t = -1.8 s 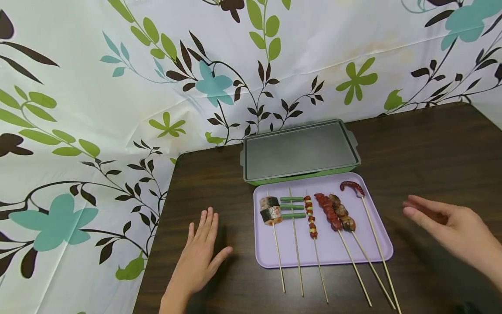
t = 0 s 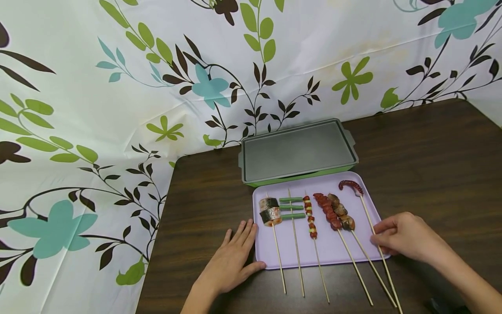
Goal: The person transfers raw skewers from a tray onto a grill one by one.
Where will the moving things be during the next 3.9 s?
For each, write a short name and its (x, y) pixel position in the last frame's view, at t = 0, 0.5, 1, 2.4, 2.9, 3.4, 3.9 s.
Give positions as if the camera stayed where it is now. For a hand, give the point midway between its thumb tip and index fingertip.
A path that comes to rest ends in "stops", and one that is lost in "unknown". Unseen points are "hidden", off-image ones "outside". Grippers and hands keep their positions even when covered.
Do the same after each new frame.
octopus tentacle skewer: (376, 237) (380, 238) (383, 239) (372, 205) (363, 185) (358, 172) (356, 166)
right hand: (375, 240) (378, 238) (382, 239) (370, 199) (360, 181) (355, 167) (354, 162)

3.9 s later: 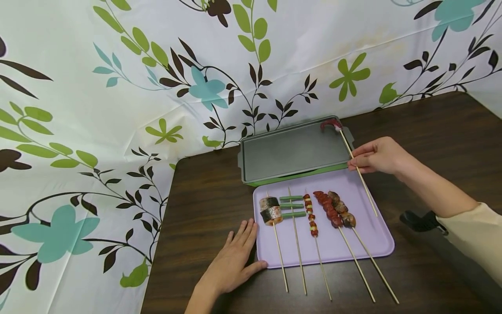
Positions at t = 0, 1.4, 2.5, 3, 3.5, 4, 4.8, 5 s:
right hand: (352, 159) (351, 162) (379, 193) (370, 227) (364, 239) (361, 243) stops

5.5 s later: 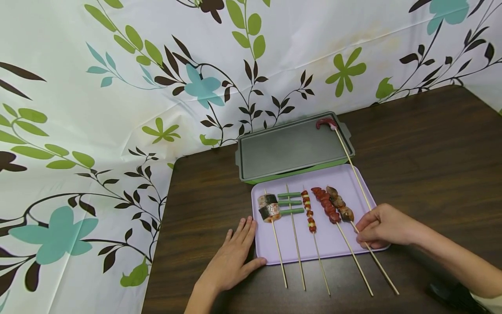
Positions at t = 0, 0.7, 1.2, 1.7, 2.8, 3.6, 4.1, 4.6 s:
brown meat skewer: (358, 233) (361, 233) (360, 236) (350, 232) (338, 179) (336, 163) (336, 160) (337, 159)
right hand: (359, 240) (360, 238) (358, 240) (348, 236) (337, 181) (335, 165) (336, 161) (336, 160)

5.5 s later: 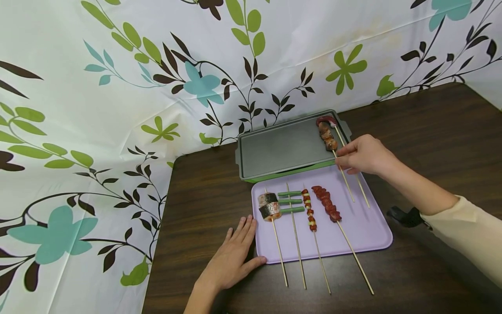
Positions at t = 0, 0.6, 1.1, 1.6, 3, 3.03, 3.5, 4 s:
right hand: (337, 159) (348, 161) (374, 170) (370, 215) (346, 237) (346, 237) (344, 241) (344, 244)

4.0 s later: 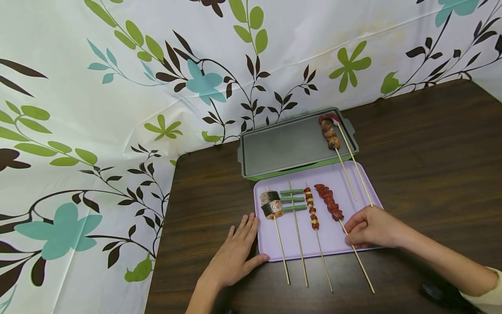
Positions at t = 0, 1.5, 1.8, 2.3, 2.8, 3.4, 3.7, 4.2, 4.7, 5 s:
red meat skewer: (346, 232) (344, 234) (342, 234) (340, 222) (345, 199) (342, 177) (338, 168) (330, 160) (325, 158) (323, 156)
right hand: (347, 243) (344, 242) (343, 242) (342, 228) (346, 204) (341, 180) (339, 171) (329, 163) (323, 160) (323, 158)

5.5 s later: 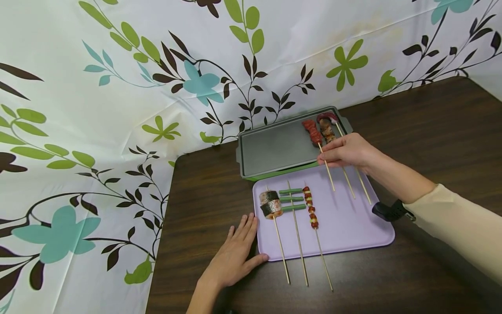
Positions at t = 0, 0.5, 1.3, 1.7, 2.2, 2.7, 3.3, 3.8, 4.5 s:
right hand: (321, 153) (322, 157) (322, 160) (323, 161) (344, 159) (374, 161) (376, 192) (355, 216) (330, 233)

